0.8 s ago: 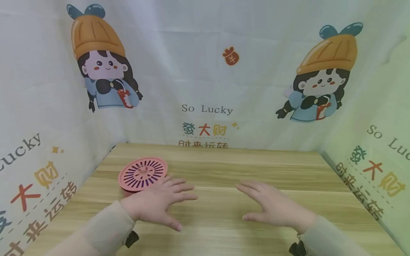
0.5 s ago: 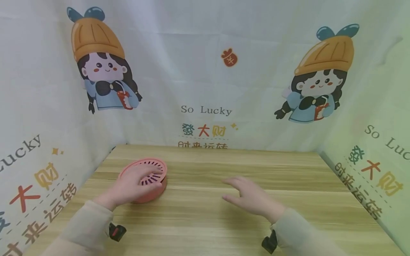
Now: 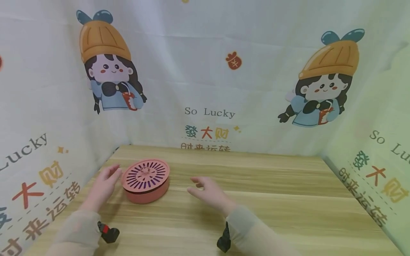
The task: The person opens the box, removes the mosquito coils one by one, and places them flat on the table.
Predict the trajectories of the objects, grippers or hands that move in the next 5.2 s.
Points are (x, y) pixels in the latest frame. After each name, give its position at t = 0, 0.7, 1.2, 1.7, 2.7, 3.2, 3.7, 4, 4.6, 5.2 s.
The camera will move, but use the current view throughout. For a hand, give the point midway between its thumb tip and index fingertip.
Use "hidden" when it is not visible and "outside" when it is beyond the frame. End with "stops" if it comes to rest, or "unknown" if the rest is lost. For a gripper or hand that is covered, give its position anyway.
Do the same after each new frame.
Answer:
round pink box: (147, 190) (147, 190) (147, 188) (155, 188) (203, 190) (217, 192) stops
pink slotted lid: (145, 175) (145, 175) (146, 174) (155, 174) (203, 176) (216, 177) (219, 179) stops
left hand: (122, 163) (121, 171) (122, 171) (130, 172) (175, 174) (188, 176) (191, 178) (192, 172) (215, 169) (216, 170)
right hand: (185, 179) (168, 179) (165, 176) (172, 175) (217, 176) (230, 178) (233, 180) (233, 180) (229, 184) (228, 184)

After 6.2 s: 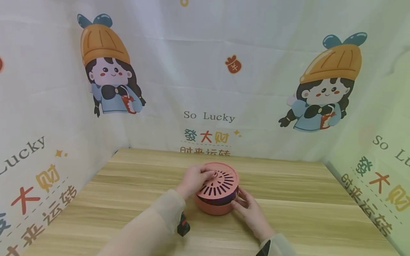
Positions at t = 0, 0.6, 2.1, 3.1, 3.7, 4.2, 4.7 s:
pink slotted lid: (215, 180) (178, 177) (155, 189) stops
left hand: (210, 169) (175, 166) (156, 179) (180, 172) (194, 183) stops

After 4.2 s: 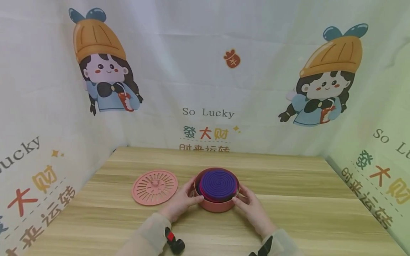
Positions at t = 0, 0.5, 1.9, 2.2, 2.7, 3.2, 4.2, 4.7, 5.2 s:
right hand: (228, 185) (228, 185) (220, 172) stops

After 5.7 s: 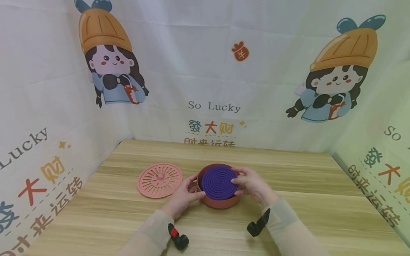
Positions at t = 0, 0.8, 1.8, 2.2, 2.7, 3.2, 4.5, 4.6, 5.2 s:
purple mosquito coil: (220, 183) (237, 168) (255, 170) stops
right hand: (225, 172) (241, 162) (257, 168) (257, 170) (257, 171) (257, 173) (238, 165) (235, 164) (224, 167)

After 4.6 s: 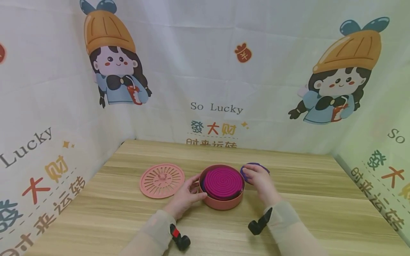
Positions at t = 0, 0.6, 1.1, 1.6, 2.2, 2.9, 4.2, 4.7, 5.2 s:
right hand: (237, 165) (226, 168) (225, 168) (225, 169) (224, 169) (224, 169) (225, 165) (225, 167) (224, 169)

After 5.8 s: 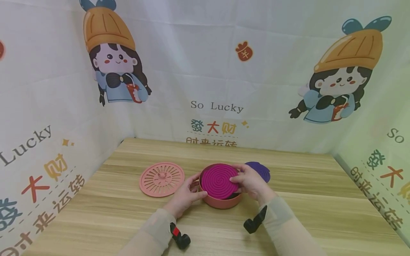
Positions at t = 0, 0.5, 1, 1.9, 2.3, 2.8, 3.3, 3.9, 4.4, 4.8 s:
magenta mosquito coil: (220, 181) (229, 177) (250, 168) (277, 170) (285, 174) (288, 177) stops
right hand: (224, 169) (234, 167) (253, 162) (278, 168) (285, 174) stops

